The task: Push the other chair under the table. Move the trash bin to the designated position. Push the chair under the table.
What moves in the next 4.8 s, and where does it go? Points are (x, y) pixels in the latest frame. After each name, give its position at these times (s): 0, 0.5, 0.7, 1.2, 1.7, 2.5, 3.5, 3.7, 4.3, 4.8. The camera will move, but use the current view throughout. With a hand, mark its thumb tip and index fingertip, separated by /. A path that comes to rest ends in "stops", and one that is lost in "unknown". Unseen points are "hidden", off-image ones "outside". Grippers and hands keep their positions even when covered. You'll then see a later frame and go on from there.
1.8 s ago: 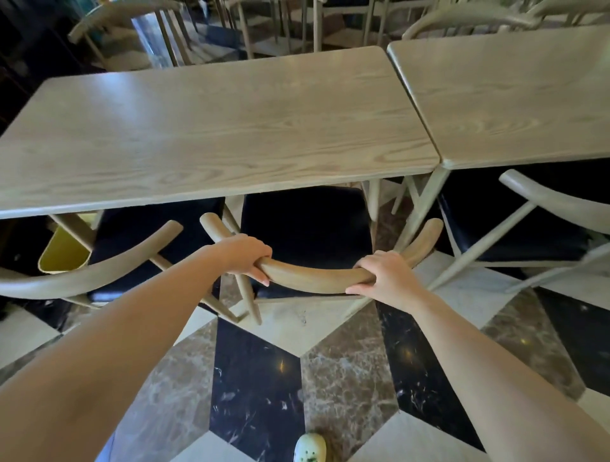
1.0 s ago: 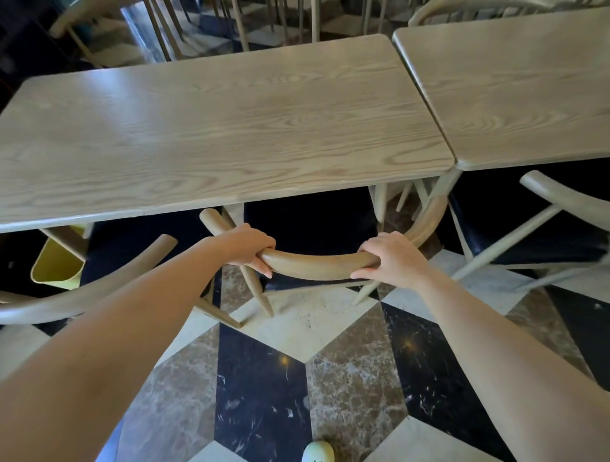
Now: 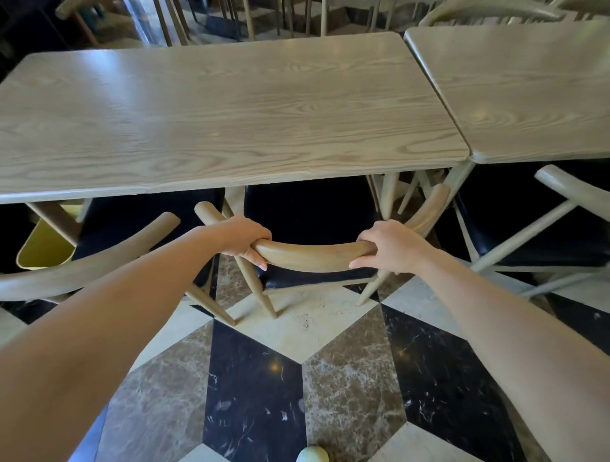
wooden chair with black seat: (311, 231) (315, 233) (316, 231) (330, 213) stops
left hand: (270, 267)/(263, 250) (279, 271)/(271, 254) (280, 269)/(278, 234) (189, 440)/(186, 374) unknown
right hand: (349, 260)/(361, 246) (357, 264)/(367, 249) (358, 268)/(370, 239) (289, 459)/(292, 358) outside outside outside outside outside outside

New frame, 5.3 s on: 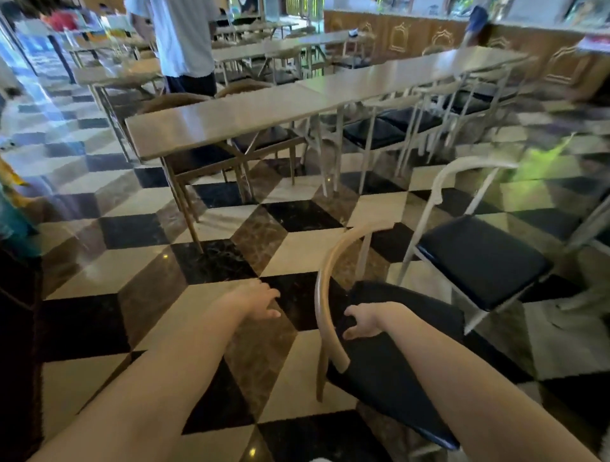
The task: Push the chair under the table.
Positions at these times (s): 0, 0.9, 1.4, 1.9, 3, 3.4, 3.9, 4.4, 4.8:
wooden chair with black seat: (393, 348) (393, 348) (382, 312) (375, 317) (448, 347) (502, 384) (537, 409) (544, 416) (549, 422)
left hand: (281, 312)/(280, 291) (335, 247)/(358, 243) (332, 249)/(346, 253) (336, 249)/(348, 253) (409, 257)/(420, 260) (466, 279)/(480, 284) (520, 293)/(536, 300) (537, 299)/(553, 311) (535, 298)/(552, 310)
right hand: (344, 334)/(344, 308) (338, 257)/(357, 262) (320, 263)/(324, 268) (320, 259)/(329, 275) (394, 282)/(400, 297) (448, 305)/(455, 323) (498, 316)/(506, 334) (517, 323)/(523, 343) (514, 324)/(518, 347)

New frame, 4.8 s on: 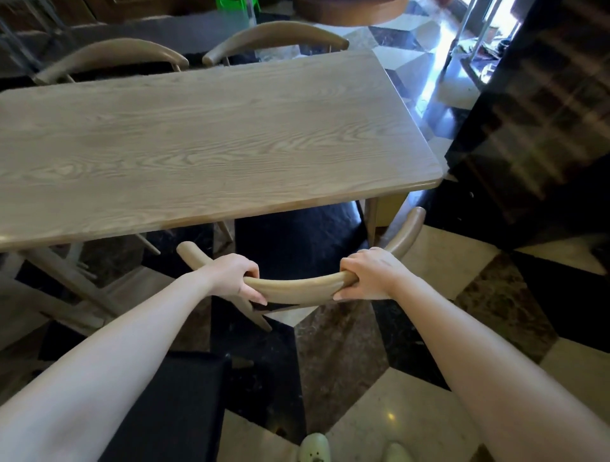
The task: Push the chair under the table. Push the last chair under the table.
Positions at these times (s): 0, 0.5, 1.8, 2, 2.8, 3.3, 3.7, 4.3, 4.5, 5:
wooden chair with black seat: (162, 412) (162, 412) (162, 412) (162, 412) (162, 412) (148, 432) (148, 418) (141, 363) (143, 332) (144, 290)
left hand: (268, 303)/(257, 285) (266, 327)/(251, 285) outside outside outside outside outside outside outside outside
right hand: (333, 292)/(344, 276) (335, 312)/(350, 266) outside outside outside outside outside outside outside (5, 390)/(27, 359)

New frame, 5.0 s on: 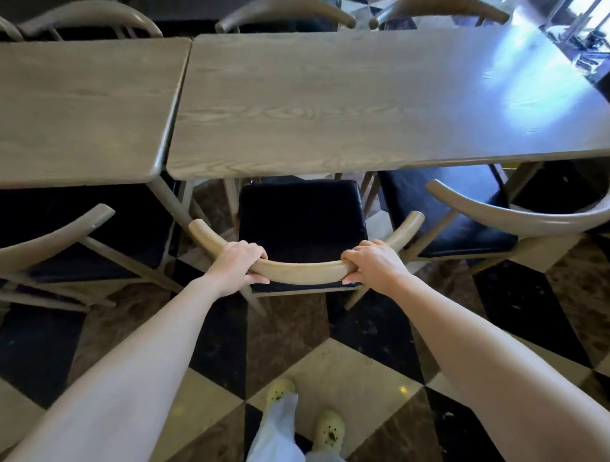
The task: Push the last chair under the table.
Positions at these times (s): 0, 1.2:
wooden chair with black seat: (301, 233) (295, 215)
left hand: (270, 276)/(266, 259) (287, 235)/(287, 226)
right hand: (340, 275)/(340, 257) (332, 247)/(340, 215)

